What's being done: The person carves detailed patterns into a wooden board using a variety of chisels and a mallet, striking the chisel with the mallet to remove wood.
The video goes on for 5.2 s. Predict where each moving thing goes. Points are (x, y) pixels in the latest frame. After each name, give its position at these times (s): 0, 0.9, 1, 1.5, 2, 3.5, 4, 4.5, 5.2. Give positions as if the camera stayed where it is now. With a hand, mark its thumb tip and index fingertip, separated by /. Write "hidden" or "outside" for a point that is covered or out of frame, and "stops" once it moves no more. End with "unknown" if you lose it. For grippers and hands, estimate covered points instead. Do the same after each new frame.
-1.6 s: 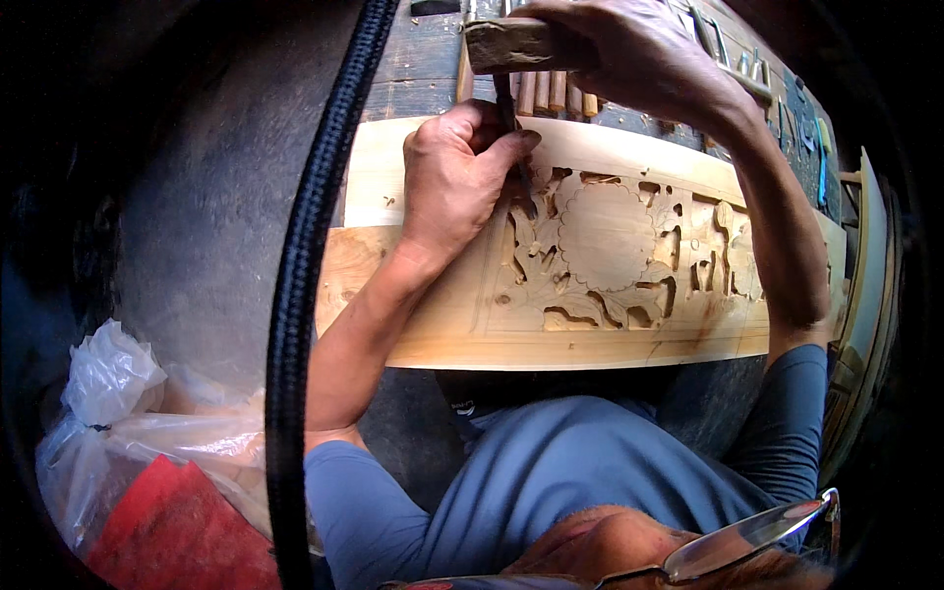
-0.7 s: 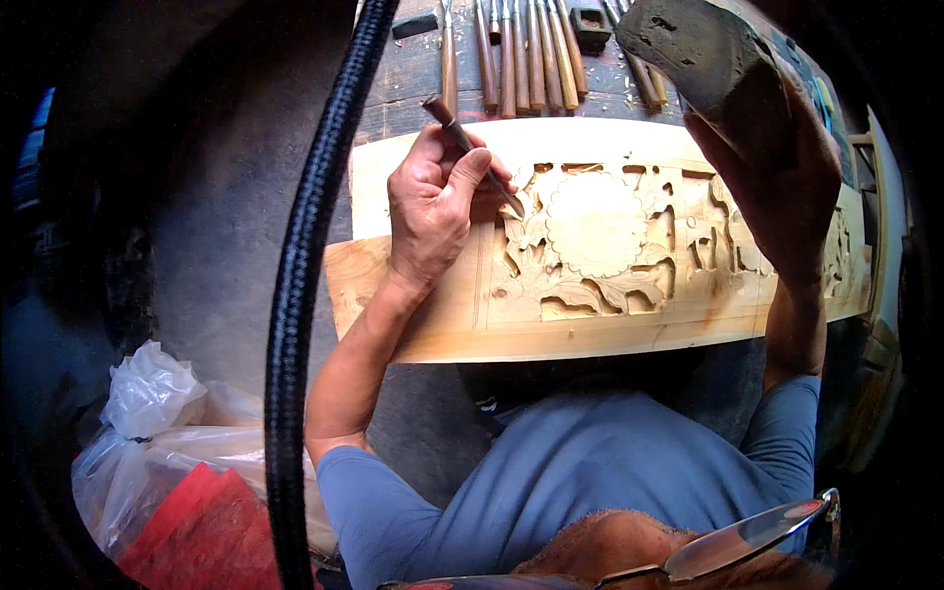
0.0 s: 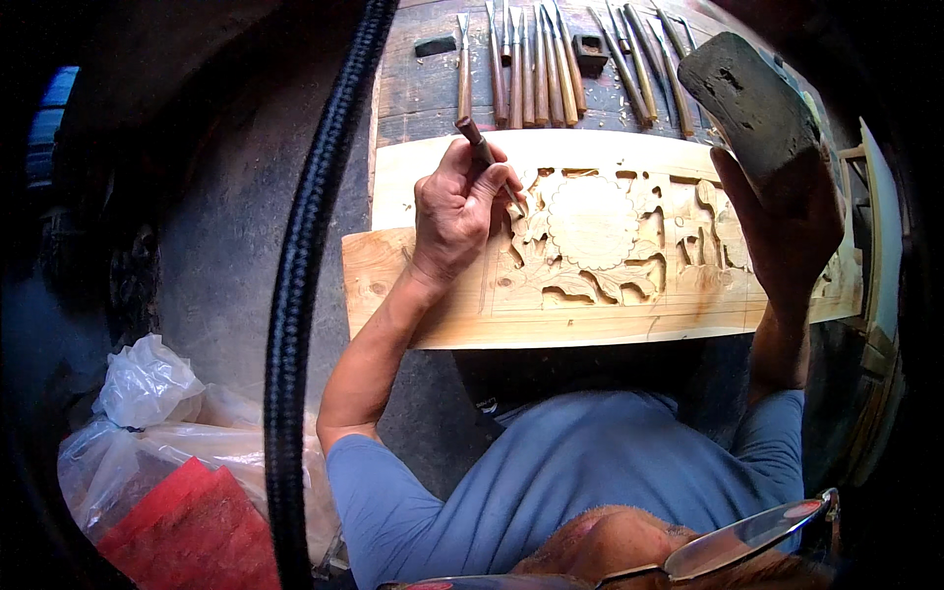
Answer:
wooden mallet: (755, 118) (612, 150) (618, 133) (628, 163) (617, 177) (598, 203) (639, 207) (673, 223) (670, 219)
narrow chisel with dark red handle: (490, 162) (530, 206) (488, 159) (501, 182) (528, 199) (533, 216) (519, 204) (548, 217) (547, 213)
left hand: (506, 164)/(507, 164) (533, 192)/(524, 181) (511, 168)/(499, 163) (519, 183)/(507, 180) (538, 204)/(532, 186) (545, 228)/(536, 220) (536, 214)/(528, 202) (556, 228)/(549, 220) (562, 224)/(552, 217)
right hand: (718, 161)/(765, 114) (618, 138)/(570, 89) (643, 118)/(599, 74) (661, 146)/(628, 98) (634, 154)/(618, 104) (634, 183)/(594, 154) (684, 204)/(655, 169) (669, 222)/(710, 180) (715, 219)/(702, 178)

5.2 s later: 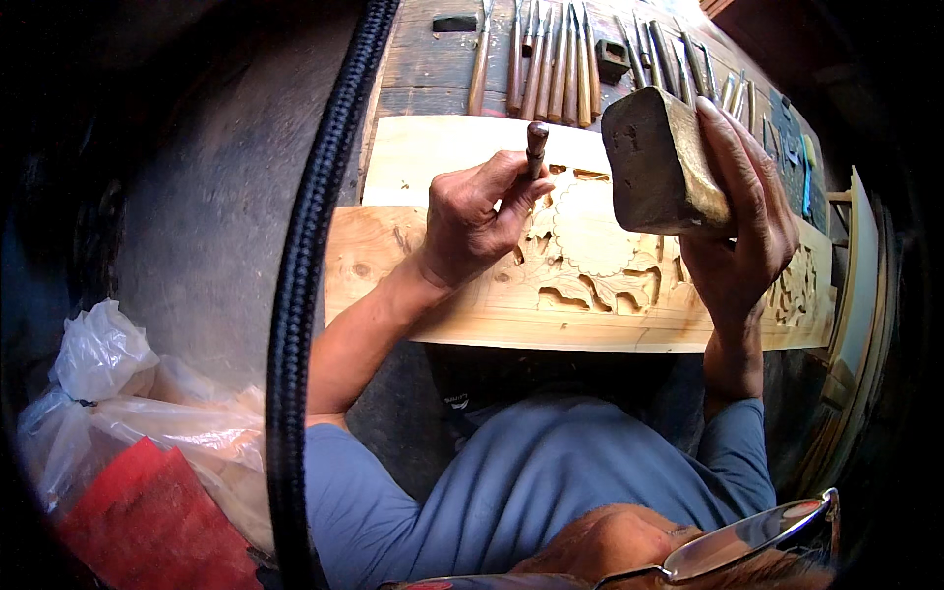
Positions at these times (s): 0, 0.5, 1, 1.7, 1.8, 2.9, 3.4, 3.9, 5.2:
wooden mallet: (667, 165) (718, 190) (621, 120) (726, 90) (643, 108) (563, 13) outside outside (732, 138)
narrow chisel with dark red handle: (533, 168) (566, 202) (493, 130) (510, 151) (502, 155) (470, 109) (474, 96) (490, 92) (483, 105)
left hand: (548, 182)/(537, 172) (571, 201)/(569, 180) (506, 142)/(500, 117) (517, 159)/(519, 134) (510, 163)/(511, 138) (484, 106)/(471, 98) (489, 97)/(485, 87) (504, 100)/(496, 99) (513, 120)/(492, 117)
right hand: (714, 176)/(699, 109) (684, 157)/(689, 104) (645, 124)/(640, 56) (658, 97)/(681, 10) (608, 103)/(594, 23) (598, 22)/outside outside (550, 6)/outside (737, 152)/(748, 96)

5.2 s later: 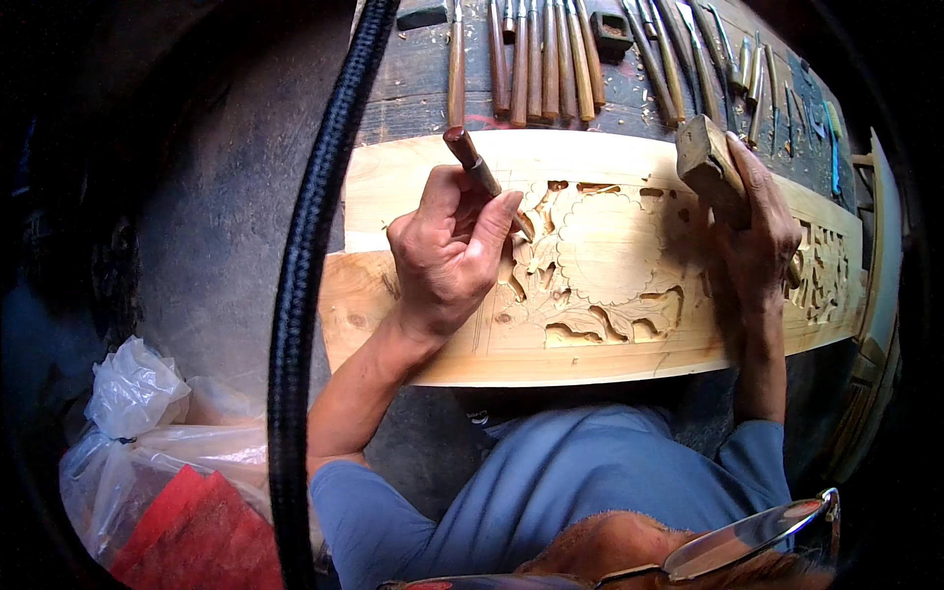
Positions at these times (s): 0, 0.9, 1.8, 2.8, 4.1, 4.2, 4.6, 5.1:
wooden mallet: (718, 177) (677, 162) (681, 161) (675, 162) (557, 222) (578, 201) (593, 180) (620, 183)
narrow chisel with dark red handle: (488, 181) (423, 157) (468, 187) (467, 207) hidden hidden hidden hidden
left hand: (516, 196)/(497, 192) (449, 159)/(443, 160) (490, 192)/(486, 180) (503, 216)/(496, 201) (492, 226)/(490, 212) (503, 232)/(504, 216) (510, 224)/(520, 209) (488, 212)/(486, 226)
right hand: (722, 186)/(737, 139) (692, 162)/(689, 126) (671, 174)/(689, 126) (672, 171)/(684, 124) (554, 230)/(532, 174) (556, 202)/(538, 146) (586, 189)/(585, 122) (610, 190)/(620, 117)

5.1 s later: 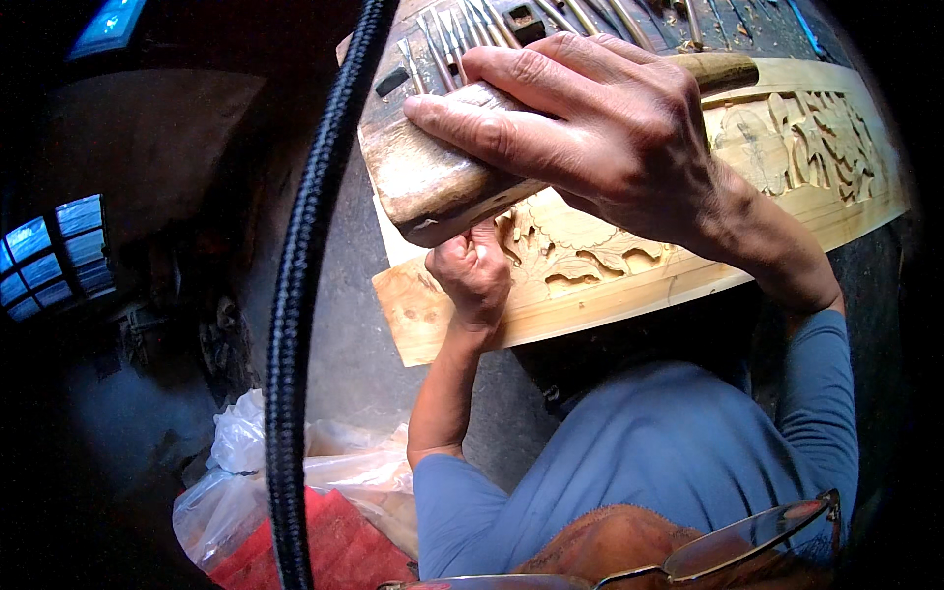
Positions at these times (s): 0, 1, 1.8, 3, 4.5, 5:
wooden mallet: (479, 155) (475, 174) (448, 121) (417, 166) (648, 84) (641, 85)
narrow chisel with dark red handle: hidden hidden (467, 190) hidden (480, 298) (391, 282)
left hand: (481, 207)/(490, 219) (493, 214)/(486, 208) (502, 199)/(496, 195) (488, 213)/(483, 202) (505, 308)/(509, 286) (422, 273)/(408, 266)
right hand: (494, 160)/(418, 112) (481, 189)/(417, 158) (466, 114)/(389, 80) (479, 127)/(392, 88) (655, 109)/(637, 45) (654, 107)/(629, 48)

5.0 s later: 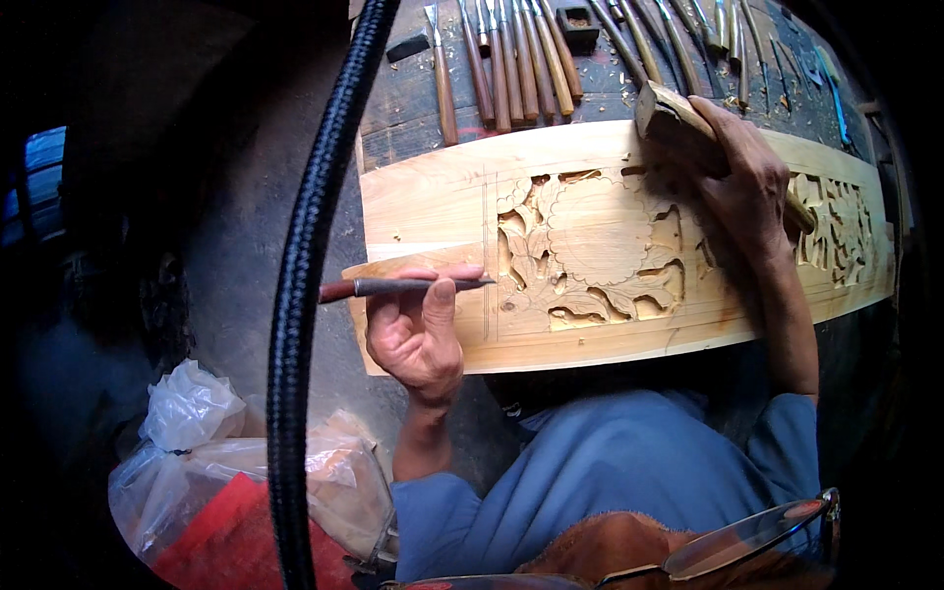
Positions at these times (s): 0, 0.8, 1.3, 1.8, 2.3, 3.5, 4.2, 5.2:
wooden mallet: (693, 136) (687, 139) (690, 140) (688, 142) (689, 145) (671, 142) (685, 148) (689, 145)
narrow chisel with dark red handle: (406, 286) (425, 51) (436, 51) (448, 48) hidden hidden hidden hidden
left hand: (444, 281)/(428, 270) (416, 70)/(415, 62) (439, 73)/(428, 63) (459, 70)/(449, 50) (457, 70)/(443, 57) (450, 54)/(446, 60) (469, 58)/(464, 62) (472, 60)/(470, 62)
right hand: (696, 157)/(697, 100) (695, 157)/(692, 101) (665, 159)/(692, 100) (669, 166)/(691, 100) (666, 170)/(692, 102) (638, 148)/(663, 104) (658, 146)/(676, 102) (662, 143)/(677, 105)

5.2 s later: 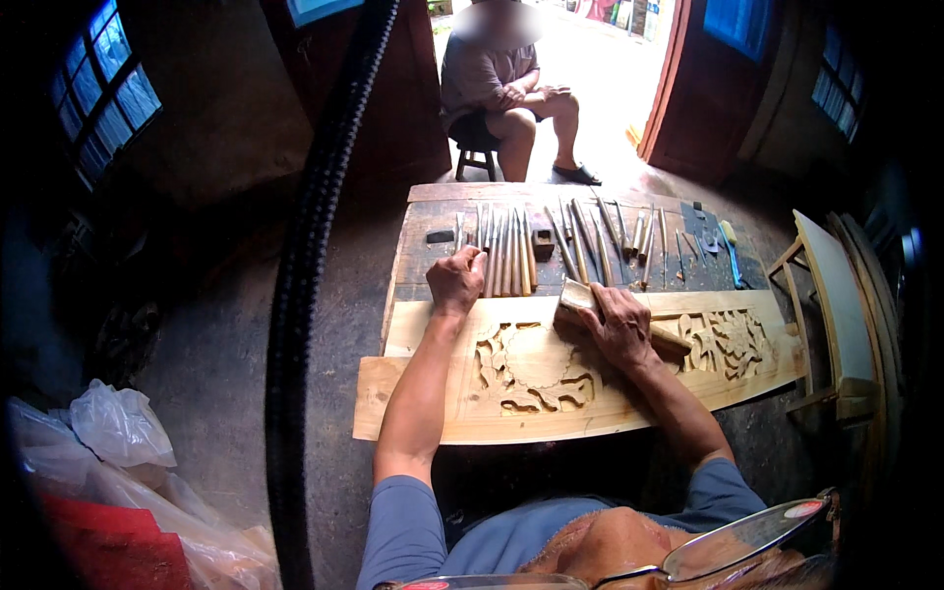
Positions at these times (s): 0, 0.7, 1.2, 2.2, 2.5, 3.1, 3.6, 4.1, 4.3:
left hand: (481, 253)/(479, 255) (464, 245)/(462, 248) (473, 256)/(468, 265) (491, 254)/(485, 257) (469, 252)/(465, 242) (476, 250)/(474, 259) (465, 246)/(466, 254) (470, 244)/(471, 252) (475, 247)/(473, 257)

